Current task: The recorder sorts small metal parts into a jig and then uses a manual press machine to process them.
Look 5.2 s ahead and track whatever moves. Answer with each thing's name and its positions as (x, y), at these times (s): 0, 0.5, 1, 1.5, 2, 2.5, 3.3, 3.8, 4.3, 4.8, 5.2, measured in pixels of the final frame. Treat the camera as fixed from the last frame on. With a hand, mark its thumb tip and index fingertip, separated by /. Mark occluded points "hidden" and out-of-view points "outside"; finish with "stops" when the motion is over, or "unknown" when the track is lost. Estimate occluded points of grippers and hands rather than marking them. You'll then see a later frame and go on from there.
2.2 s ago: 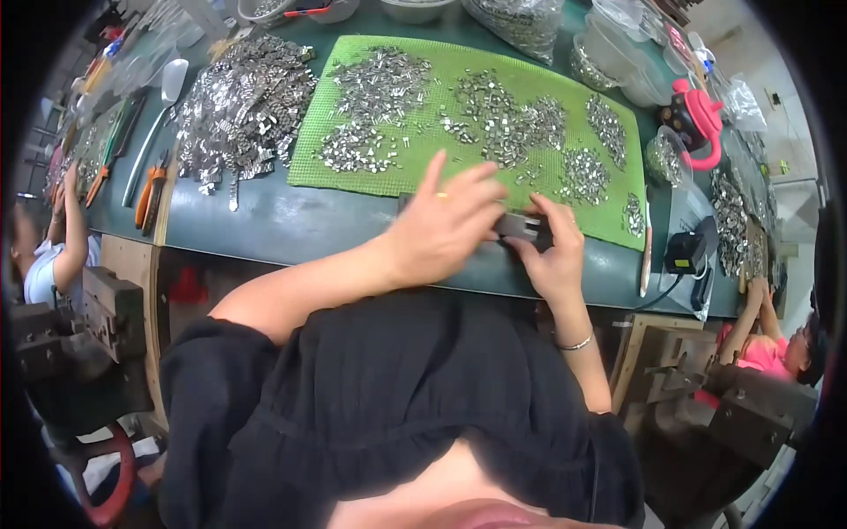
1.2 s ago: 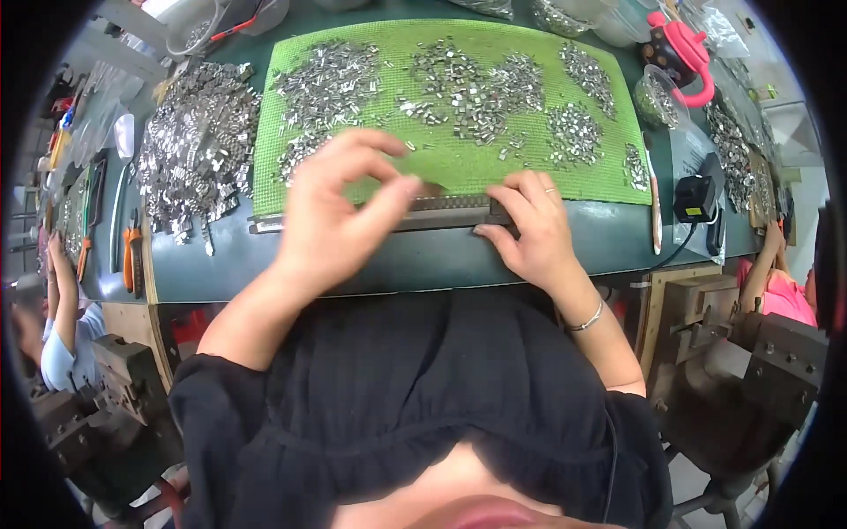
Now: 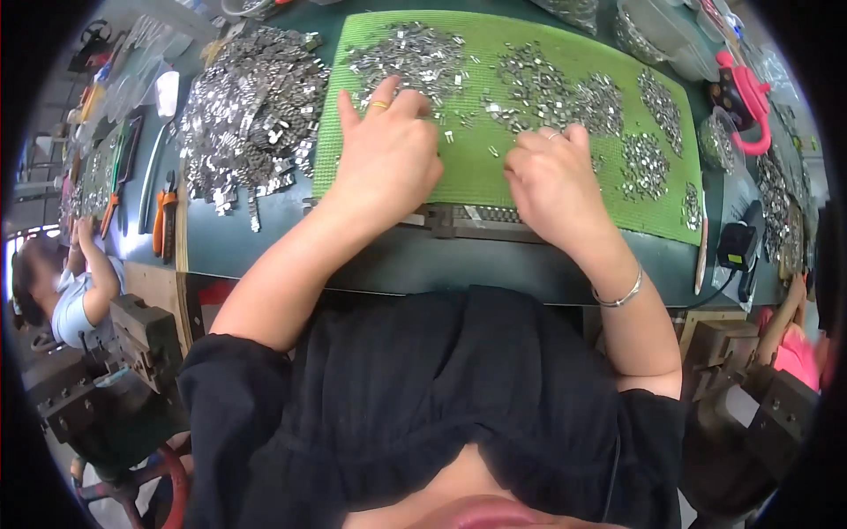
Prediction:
left hand: (420, 152)/(417, 147) (452, 164)/(455, 159) (470, 222)/(474, 213) (452, 217)/(430, 142) (469, 240)/(478, 173) (412, 149)/(419, 146) (421, 155)/(435, 151) (446, 181)/(444, 173) (460, 187)/(460, 181) (468, 236)/(486, 215) (419, 175)/(423, 164)
right hand: (511, 170)/(514, 176) (520, 183)/(510, 178) (511, 225)/(507, 219) (489, 239)/(498, 215) (490, 212)/(498, 192) (460, 117)/(454, 114) (505, 153)/(505, 150) (496, 158)/(487, 158) (514, 221)/(518, 214) (501, 238)/(508, 216) (497, 231)/(510, 215)

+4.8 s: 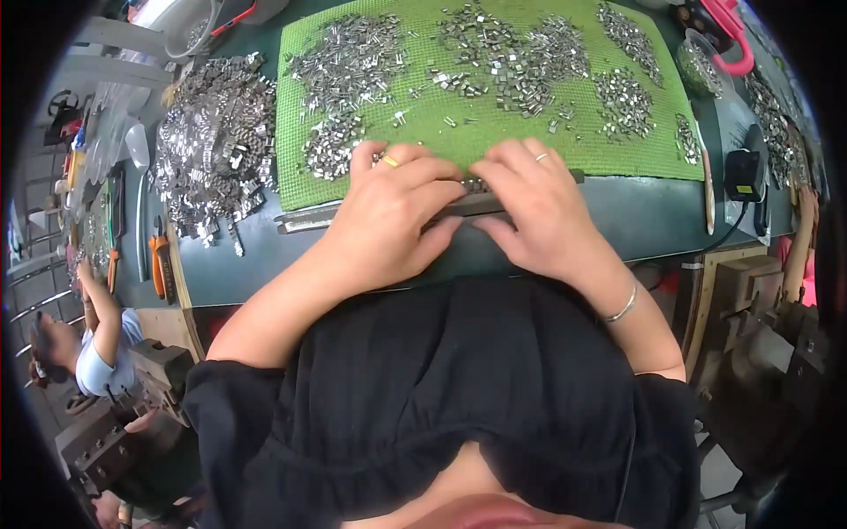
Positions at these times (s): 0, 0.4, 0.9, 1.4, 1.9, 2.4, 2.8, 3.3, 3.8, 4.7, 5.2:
left hand: (445, 217)/(457, 191) (382, 164)/(384, 152) (394, 169)/(393, 164) (395, 169)/(395, 161) (396, 162)/(394, 155) (466, 193)/(469, 186) (463, 207)/(474, 189) (402, 157)/(401, 148) (386, 149)/(385, 143) (477, 185)/(476, 178) (481, 202)/(487, 188)
right hand: (482, 212)/(482, 187) (475, 206)/(485, 186) (432, 153)/(429, 152) (466, 145)/(467, 154) (467, 142)/(460, 144) (511, 188)/(509, 184) (498, 187)/(497, 181) (511, 193)/(507, 181) (542, 199)/(538, 179) (534, 204)/(538, 178) (518, 204)/(523, 181)

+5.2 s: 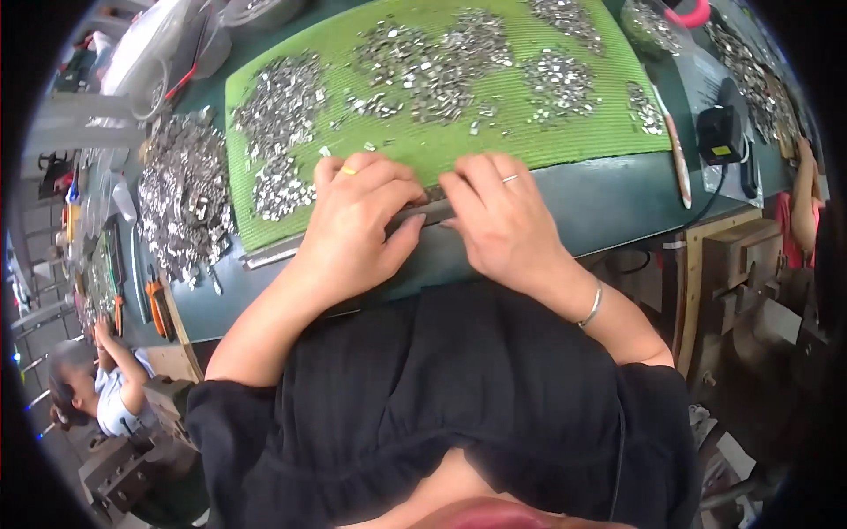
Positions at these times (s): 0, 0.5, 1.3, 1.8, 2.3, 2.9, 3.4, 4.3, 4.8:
left hand: (412, 220)/(413, 205) (444, 180)/(441, 160) (499, 137)/(499, 132) (516, 153)/(513, 147) (479, 147)/(491, 140) (415, 212)/(424, 203) (499, 135)/(510, 124) (515, 109)/(517, 110) (504, 115)/(501, 109)
right hand: (453, 214)/(452, 190) (526, 183)/(546, 121) (565, 136)/(562, 127) (576, 139)/(578, 142) (576, 143)/(569, 136) (462, 196)/(456, 192) (605, 151)/(609, 134) (610, 130)/(613, 134) (609, 134)/(612, 138)

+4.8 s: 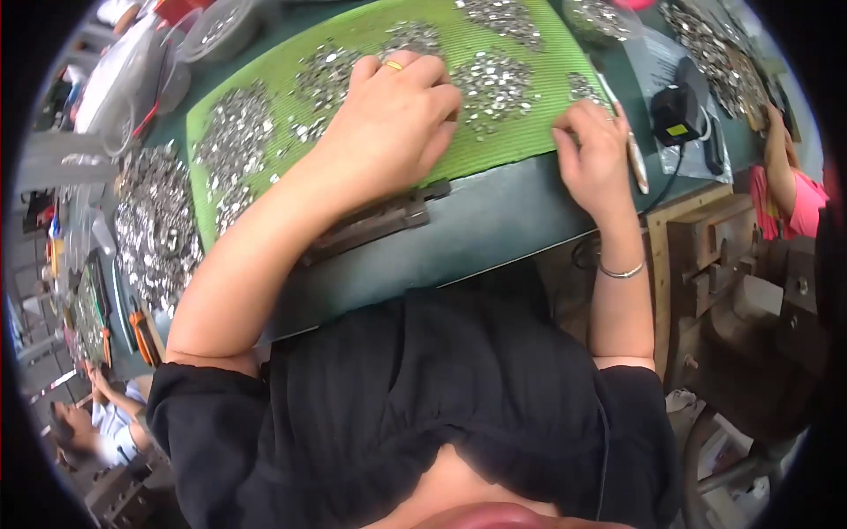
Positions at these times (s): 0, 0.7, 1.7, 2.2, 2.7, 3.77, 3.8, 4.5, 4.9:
left hand: (442, 124)/(440, 118) (375, 228)/(375, 219) (361, 212)/(369, 185) (354, 182)/(342, 180) (344, 207)/(340, 203) (327, 211)/(331, 176) (331, 212)/(335, 177) (355, 172)/(325, 116) (370, 240)/(352, 169)
right hand: (559, 130)/(561, 133) (414, 203)/(412, 199) (423, 133)/(417, 131) (416, 140)/(415, 139) (379, 211)/(369, 201) (385, 169)/(366, 154) (382, 155)/(360, 137) (366, 100)/(341, 95) (374, 163)/(335, 150)

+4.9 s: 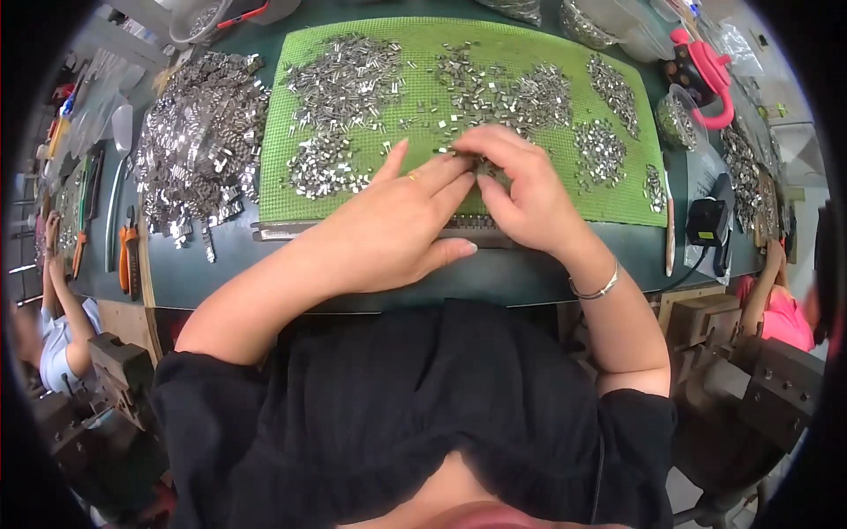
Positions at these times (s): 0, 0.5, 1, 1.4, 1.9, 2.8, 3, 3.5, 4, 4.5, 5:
left hand: (462, 246)/(465, 172) (435, 186)/(436, 175) (443, 203)/(442, 200) (442, 222)/(439, 219) (443, 217)/(439, 215) (438, 226)/(444, 220) (439, 225)/(442, 218) (439, 160)/(440, 151) (451, 216)/(450, 214) (447, 161)/(448, 151) (455, 219)/(459, 215)
right hand: (488, 176)/(462, 148) (495, 191)/(495, 185) (487, 183)/(496, 183) (469, 222)/(473, 204) (476, 183)/(476, 180) (485, 223)/(488, 219) (491, 244)/(483, 219) (491, 257)/(479, 216) (487, 184)/(503, 183) (503, 175)/(504, 179) (497, 228)/(495, 218)

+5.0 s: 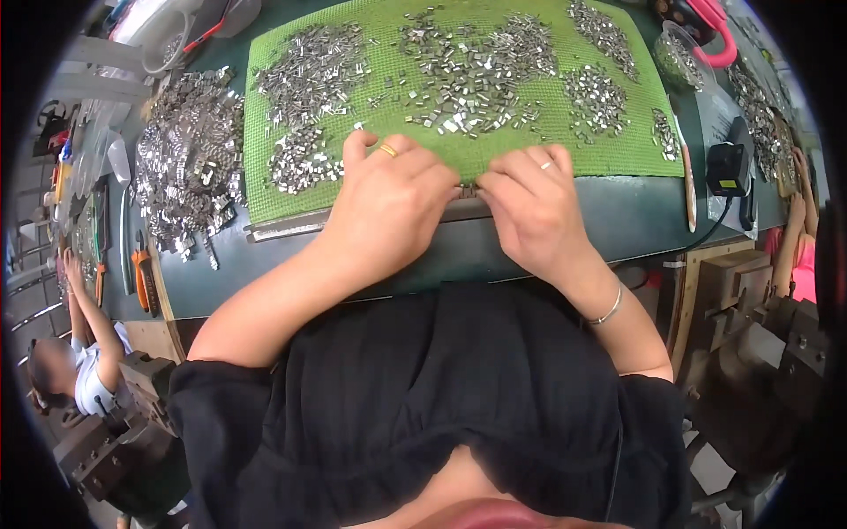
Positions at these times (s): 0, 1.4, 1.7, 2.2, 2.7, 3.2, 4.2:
left hand: (442, 191)/(444, 186) (424, 210)/(440, 189) (439, 210)/(439, 196) (403, 117)/(392, 110) (403, 177)/(393, 170) (404, 213)/(413, 195) (393, 224)/(413, 189)
right hand: (489, 195)/(485, 185) (492, 182)/(495, 183) (496, 221)/(492, 188) stops

